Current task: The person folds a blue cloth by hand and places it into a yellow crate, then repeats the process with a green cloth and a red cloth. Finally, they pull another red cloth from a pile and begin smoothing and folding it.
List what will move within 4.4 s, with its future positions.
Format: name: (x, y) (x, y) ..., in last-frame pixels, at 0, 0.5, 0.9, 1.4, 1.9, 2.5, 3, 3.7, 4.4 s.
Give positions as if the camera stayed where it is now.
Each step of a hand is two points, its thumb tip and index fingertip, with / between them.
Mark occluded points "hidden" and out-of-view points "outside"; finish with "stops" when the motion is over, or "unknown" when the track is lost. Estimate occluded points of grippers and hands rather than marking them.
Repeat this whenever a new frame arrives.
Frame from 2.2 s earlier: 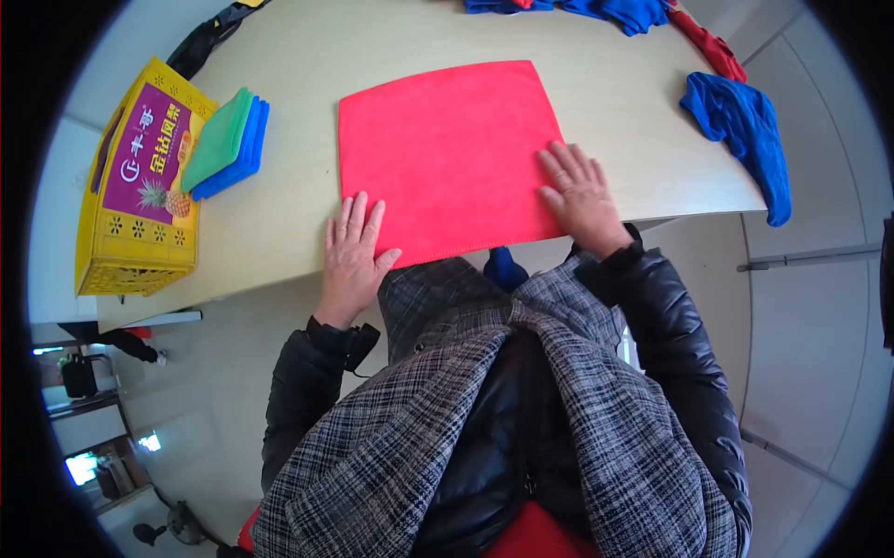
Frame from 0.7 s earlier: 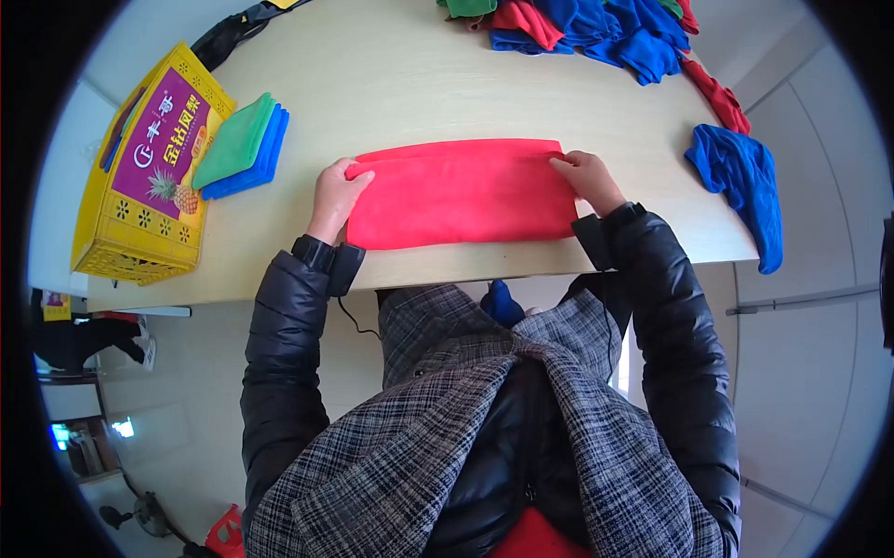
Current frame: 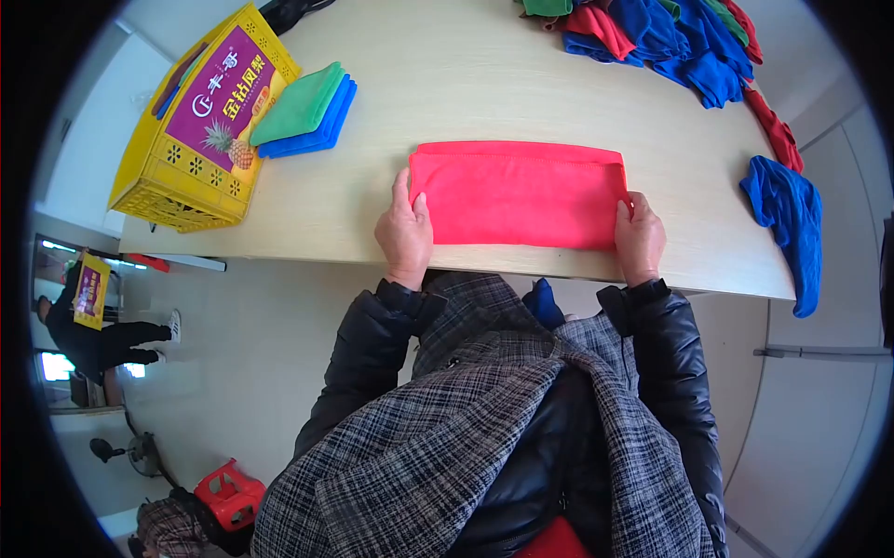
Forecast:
red cloth: (517, 194) (523, 200) (534, 199) (548, 194) (554, 201) (544, 194) (538, 199) (508, 198) (557, 191)
left hand: (423, 195)/(405, 169) (427, 202)/(413, 176) (482, 210)/(482, 175) (477, 209)/(467, 172) (507, 211)/(499, 172) (466, 198)/(452, 163) (441, 189)/(421, 183) (407, 183)/(412, 161) (548, 156)/(530, 103)
right hand: (622, 202)/(628, 196) (628, 210)/(633, 205) (550, 221)/(559, 185) (578, 209)/(598, 176) (562, 219)/(581, 181) (601, 216)/(617, 183) (567, 214)/(587, 176) (490, 223)/(502, 182) (500, 257)/(503, 217)

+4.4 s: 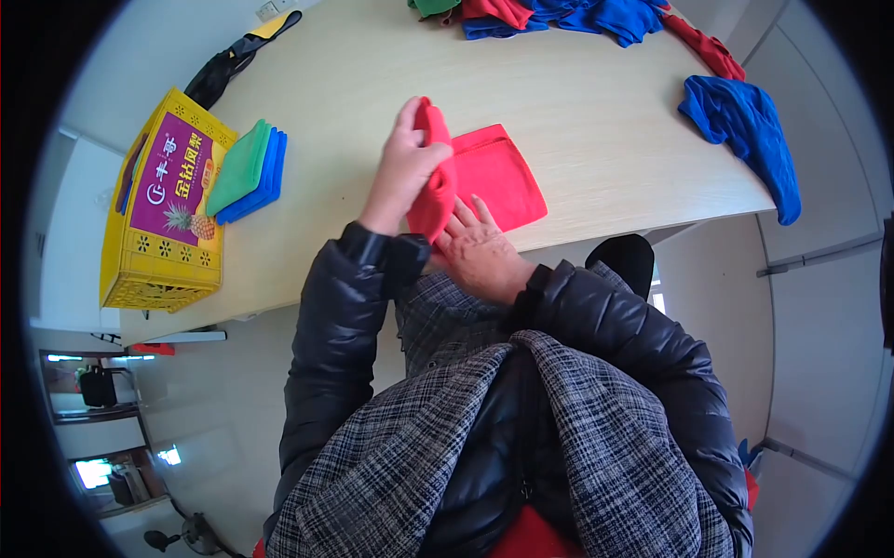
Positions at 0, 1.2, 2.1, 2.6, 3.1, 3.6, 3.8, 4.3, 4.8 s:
red cloth: (468, 174) (487, 178) (469, 183) (470, 190) (468, 190) (473, 182) stops
left hand: (445, 145)/(420, 103) (474, 202)/(469, 167) (470, 217)/(452, 170) unknown
right hand: (436, 253)/(429, 215) (469, 288)/(453, 244) (467, 174)/(478, 138) (470, 176)/(483, 140) (471, 173)/(483, 139) (468, 188)/(483, 148) (469, 190)/(484, 149) (469, 188)/(484, 149) (475, 174)/(489, 139)

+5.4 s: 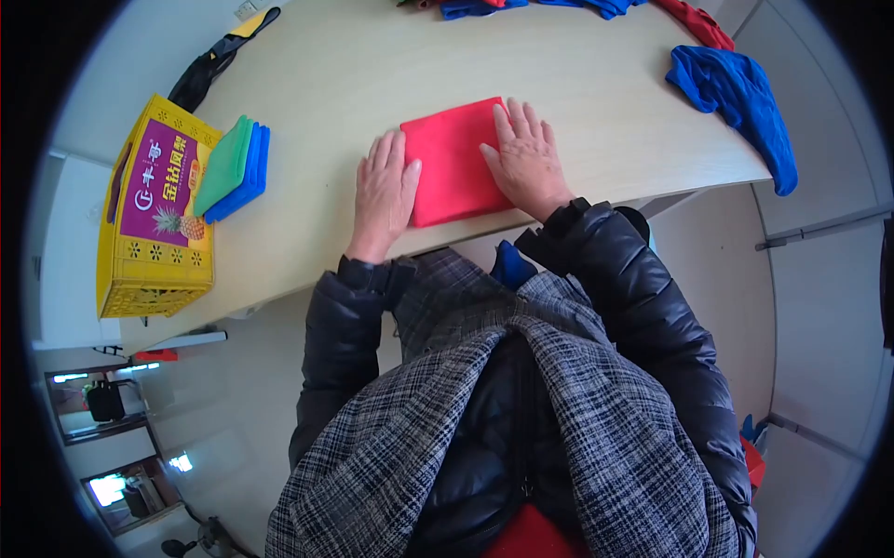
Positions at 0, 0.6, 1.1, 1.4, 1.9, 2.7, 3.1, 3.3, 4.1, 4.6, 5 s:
red cloth: (455, 162) (457, 157) (456, 159) (449, 156) (323, 150) (183, 166) (209, 165) (202, 161) (212, 167) stops
blue cloth: (733, 98) (733, 98) (733, 98) (733, 98) (733, 98) (733, 98) (733, 98) (733, 98) (745, 95) (750, 82) (774, 68)
left hand: (423, 167)/(403, 133) (447, 179)/(429, 143) (452, 149)/(442, 118) (431, 163)/(410, 131) (349, 277)/(349, 271) (156, 183)/(163, 172) (195, 177)/(200, 173) (187, 172)/(192, 165) (227, 228)/(237, 235) (273, 213)/(281, 216) (317, 176)/(324, 181)
right hand: (484, 145)/(502, 106) (470, 168)/(481, 128) (457, 160)/(463, 118) (460, 174)/(467, 128) unknown

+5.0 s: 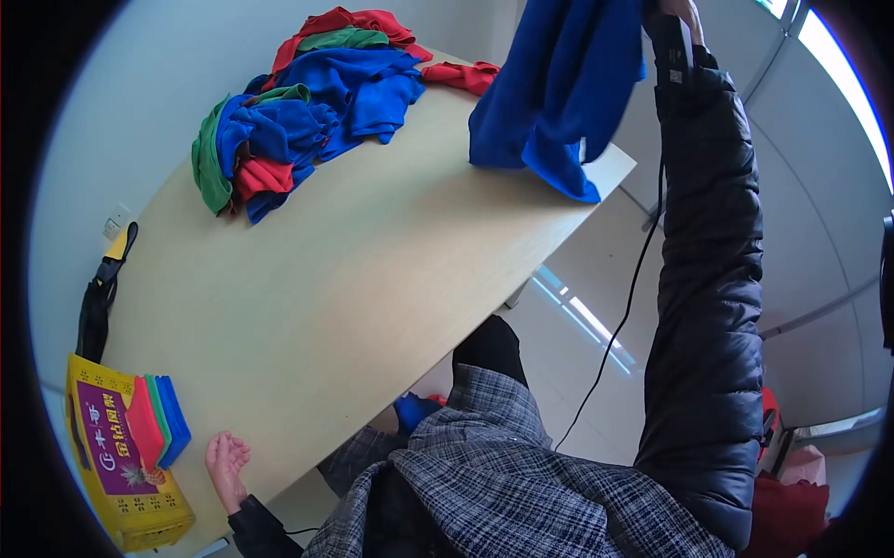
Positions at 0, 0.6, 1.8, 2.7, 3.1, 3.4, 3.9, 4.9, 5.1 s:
blue cloth: (559, 86) (520, 153) (535, 134) stops
blue cloth: (282, 130) (282, 130) (296, 127) (525, 220) stops
bunch of green and brown cloths: (210, 160) (210, 160) (210, 160) (292, 186) (296, 191) (310, 138) (424, 213) stops
bunch of blue and green cloths: (282, 95) (282, 95) (282, 95) (282, 95) (282, 95) (282, 95) (282, 95) (294, 162) (322, 103)
left hand: (220, 434)/(227, 433) (212, 377)/(218, 377) (259, 139)/(261, 124) (272, 152)/(245, 124) (277, 160)/(263, 158) (303, 102)/(291, 98) (345, 102)/(342, 88) (310, 132)/(313, 128) (346, 37)/(348, 27)
right hand: outside (502, 152)/(496, 128) (465, 254)/(471, 221) (470, 261)/(474, 228) stops

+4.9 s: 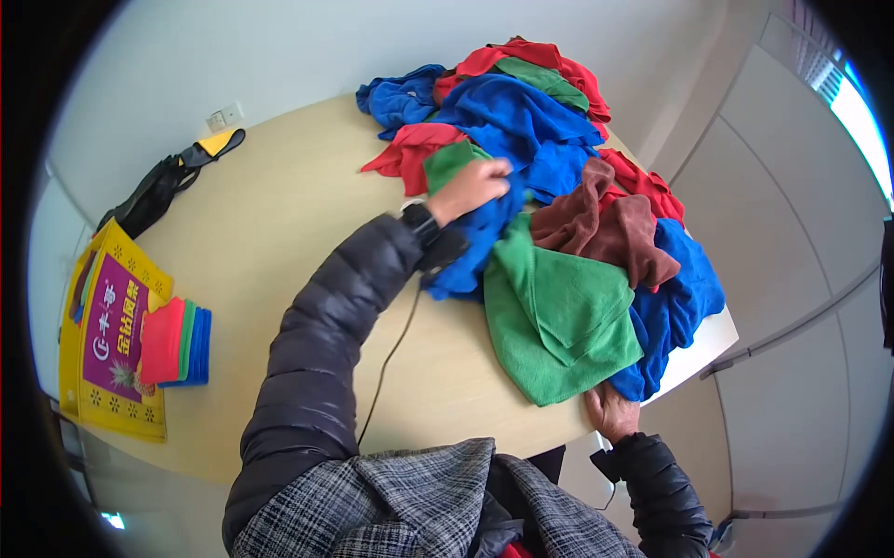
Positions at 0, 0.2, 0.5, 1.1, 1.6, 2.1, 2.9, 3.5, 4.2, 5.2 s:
bunch of blue and green cloths: (472, 209) (555, 190) (578, 215) (535, 254) stops
red cloth: (419, 151) (419, 151) (419, 151) (443, 153) (515, 68) (654, 258) (656, 265) (319, 375) (302, 492) (219, 502)
left hand: (502, 187)/(507, 184) (615, 132)/(622, 122) (640, 248)/(649, 247) (460, 172)/(458, 140) (476, 97)/(480, 83) (584, 218)/(596, 196) (586, 234)/(598, 210) (311, 161)/(342, 167) (320, 415)/(321, 409) (124, 392)/(119, 389)
right hand: (587, 392)/(600, 361) (587, 392)/(601, 361) (587, 391)/(600, 363) (588, 388)/(599, 358) (598, 389)/(608, 360) (598, 393)/(610, 364) (601, 397)/(616, 365) (570, 416)/(578, 392) (353, 419)/(348, 407) (628, 318)/(618, 317)

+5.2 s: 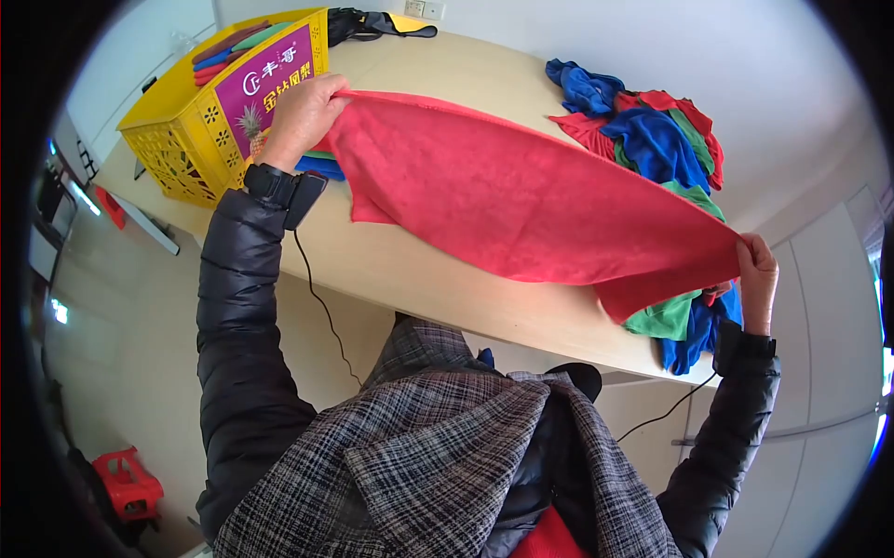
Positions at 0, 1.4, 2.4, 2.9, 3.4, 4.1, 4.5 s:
red cloth: (517, 202) (489, 235) (486, 247) (497, 256) (492, 261) (598, 158) (547, 175)
left hand: (347, 97)/(340, 91) (441, 126)/(435, 133) (530, 246)/(534, 237) (503, 160)/(497, 158) (482, 163)/(481, 161) (501, 5)/(496, 12) (469, 1)/(467, 9)
right hand: (741, 241)/(737, 240) (586, 199)/(581, 205) (538, 229)/(529, 234) (514, 258)/(510, 259) (541, 257)/(537, 257) (706, 183)/(702, 181) (698, 187)/(697, 186)

